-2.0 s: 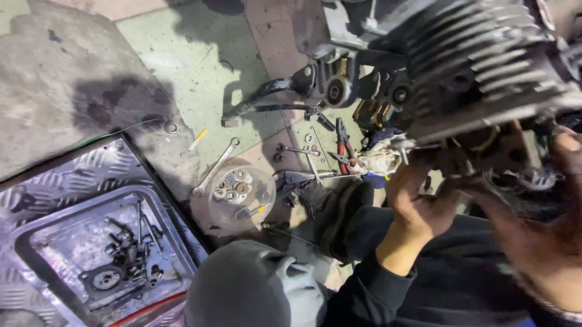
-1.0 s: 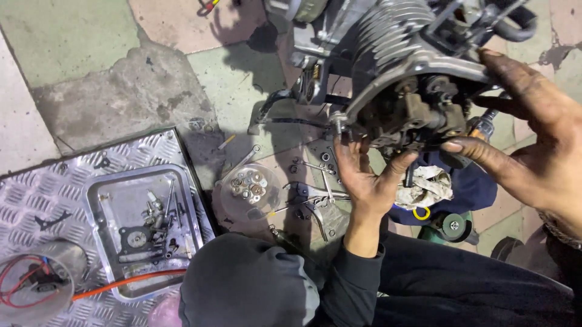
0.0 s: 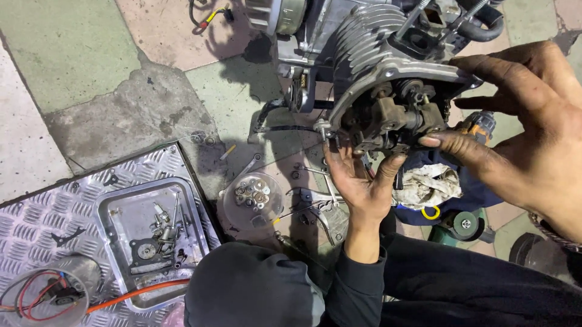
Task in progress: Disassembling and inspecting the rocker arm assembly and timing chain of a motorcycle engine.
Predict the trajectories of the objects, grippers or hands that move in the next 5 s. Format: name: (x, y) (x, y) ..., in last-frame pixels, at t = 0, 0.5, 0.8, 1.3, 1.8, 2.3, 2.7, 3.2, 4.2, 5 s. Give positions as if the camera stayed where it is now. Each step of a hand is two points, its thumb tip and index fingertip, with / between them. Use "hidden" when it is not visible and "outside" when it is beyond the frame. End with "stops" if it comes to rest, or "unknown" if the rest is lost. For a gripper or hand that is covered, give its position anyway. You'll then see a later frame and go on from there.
rocker arm assembly: (405, 123) (405, 123) (400, 121) (390, 125) (387, 136) (359, 185) (354, 183) (349, 182) stops
left hand: (397, 156)/(336, 122) (379, 160)/(327, 152) (388, 166)/(368, 142) (395, 150)/(361, 136) (392, 170)/(360, 160) (371, 222)/(342, 173) (358, 218)/(346, 162) (352, 215)/(343, 158) (344, 216)/(342, 151) (332, 215)/(347, 156)
right hand: (426, 145)/(463, 58) (426, 140)/(478, 64) (412, 130)/(437, 79) (401, 125)/(363, 107) unknown

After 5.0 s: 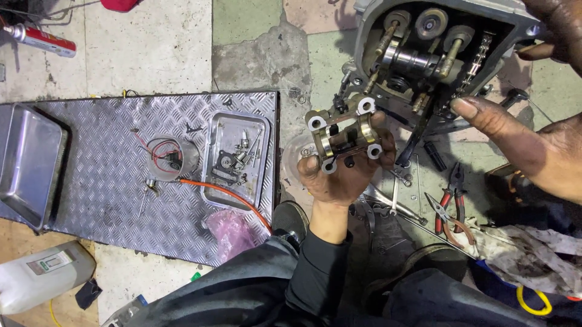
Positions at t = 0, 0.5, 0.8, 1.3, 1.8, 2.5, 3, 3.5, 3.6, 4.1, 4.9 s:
rocker arm assembly: (344, 134) (339, 141) (362, 110) (377, 94) (383, 88) (406, 61) (402, 65) (400, 79) (380, 105) (344, 135) (369, 146)
left hand: (315, 160)/(363, 114) (325, 170)/(331, 128) (395, 149)/(328, 102) (404, 136)/(334, 96) (411, 131)/(342, 93) (422, 118)/(364, 63) (419, 119)/(361, 67) (420, 133)/(356, 84) (400, 149)/(341, 103) (362, 152)/(338, 143) (345, 122)/(340, 118)
right hand: (465, 98)/(522, 5) (461, 100)/outside (453, 104)/outside (458, 100)/outside (459, 98)/outside (456, 103)/outside (454, 101)/outside (454, 104)/outside (454, 107)/outside (464, 104)/(549, 55) (424, 103)/(459, 99)

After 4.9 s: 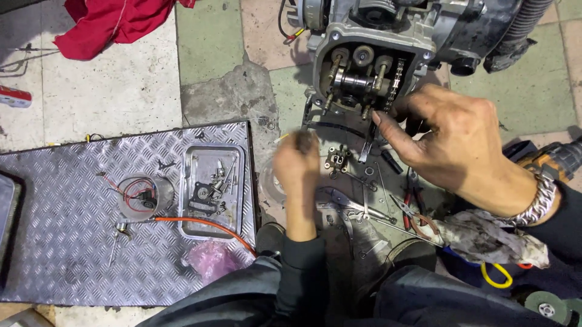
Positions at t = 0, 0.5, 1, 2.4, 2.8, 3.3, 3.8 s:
camshaft with sprocket: (364, 83) (369, 88) (377, 89) (368, 90) (368, 94) (369, 92) (362, 91)
timing chain: (395, 86) (402, 88) (410, 92) (376, 86) (382, 98) (375, 95) (362, 91)
left hand: (318, 142)/(312, 139) (346, 104)/(334, 92) (353, 107)/(339, 96) (338, 97)/(324, 75) (334, 99)/(324, 79) (337, 95)/(321, 75) (334, 91)/(316, 77)
right hand: (380, 117)/(404, 112) (387, 118)/(405, 114) (397, 117)/(415, 115) (384, 131)/(402, 139) (384, 118)/(395, 150) (376, 119)/(379, 140) (373, 115)/(381, 123)

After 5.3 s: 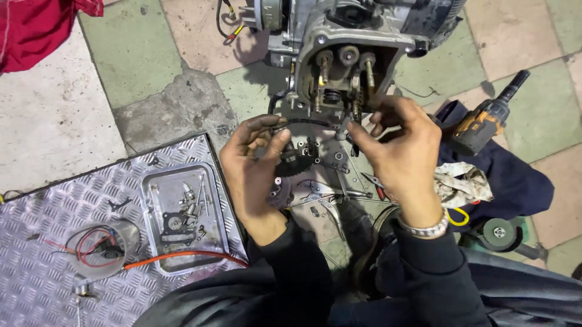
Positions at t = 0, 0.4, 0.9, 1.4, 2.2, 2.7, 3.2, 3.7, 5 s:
rocker arm assembly: (311, 148) (311, 148) (311, 148) (311, 148) (311, 150) (292, 119) (340, 99) (337, 91) (343, 86)
camshaft with sprocket: (286, 153) (276, 159) (302, 155) (335, 164) hidden hidden hidden hidden hidden
timing chain: (368, 103) (365, 106) (356, 111) (362, 108) (371, 100) (388, 105) (396, 102) (401, 100) (407, 92)
left hand: (288, 132)/(276, 119) (283, 140)/(273, 129) (291, 147)/(287, 144) (322, 163)/(325, 159) (318, 149)/(296, 145) (328, 139)/(261, 126) (371, 117)/(315, 102) (366, 110)/(313, 97) (361, 115)/(341, 75)
right hand: (350, 125)/(373, 104) (364, 127)/(372, 132) (368, 128)/(372, 133) (366, 128)/(374, 132) (352, 124)/(367, 140) (359, 130)/(374, 144) (361, 134)/(377, 146) (364, 135)/(378, 145) (365, 125)/(384, 137)

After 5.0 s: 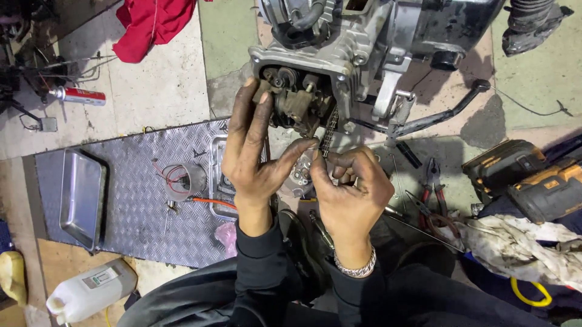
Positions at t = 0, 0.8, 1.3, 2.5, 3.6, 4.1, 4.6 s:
rocker arm assembly: (295, 106) (293, 107) (289, 106) (290, 103) (282, 126) (311, 105) (319, 96)
timing chain: (329, 131) (327, 132) (327, 128) (329, 144) (331, 138) (344, 133) (351, 126)
left hand: (311, 140)/(265, 101) (305, 141)/(262, 93) (283, 128)/(252, 101) (271, 135)/(257, 105) (296, 158)/(254, 111) (334, 119)/(270, 97) (326, 132)/(280, 85)
right hand: (319, 151)/(332, 170) (317, 155)/(329, 172) (319, 157)/(326, 165) (330, 151)/(328, 171) (326, 164)/(325, 177) (338, 161)/(343, 170) (340, 139)/(350, 156)

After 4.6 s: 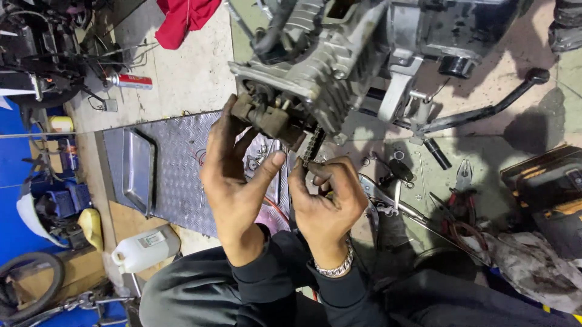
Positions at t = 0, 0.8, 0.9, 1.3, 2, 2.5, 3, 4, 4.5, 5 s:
rocker arm assembly: (266, 120) (260, 102) (261, 101) (260, 104) (258, 104) (273, 115) (259, 127) (237, 139) (224, 143) (239, 141)
timing chain: (313, 145) (306, 148) (307, 148) (308, 147) (306, 150) (315, 132) (314, 155) (301, 163) (295, 167) (306, 163)
left hand: (285, 152)/(233, 105) (301, 138)/(249, 115) (302, 136)/(259, 125) (299, 143)/(240, 115) (301, 139)/(258, 125) (264, 142)/(252, 125) (243, 150)/(238, 140) (217, 159)/(233, 133) (222, 169)/(215, 127) (273, 157)/(224, 134)
right hand: (301, 159)/(310, 178) (304, 155)/(310, 163) (303, 154)/(311, 163) (302, 153)/(312, 159) (305, 154)/(310, 159) (299, 148)/(311, 166) (307, 163)/(314, 182) (299, 166)/(304, 189) (293, 171)/(297, 191) (298, 172)/(295, 194)

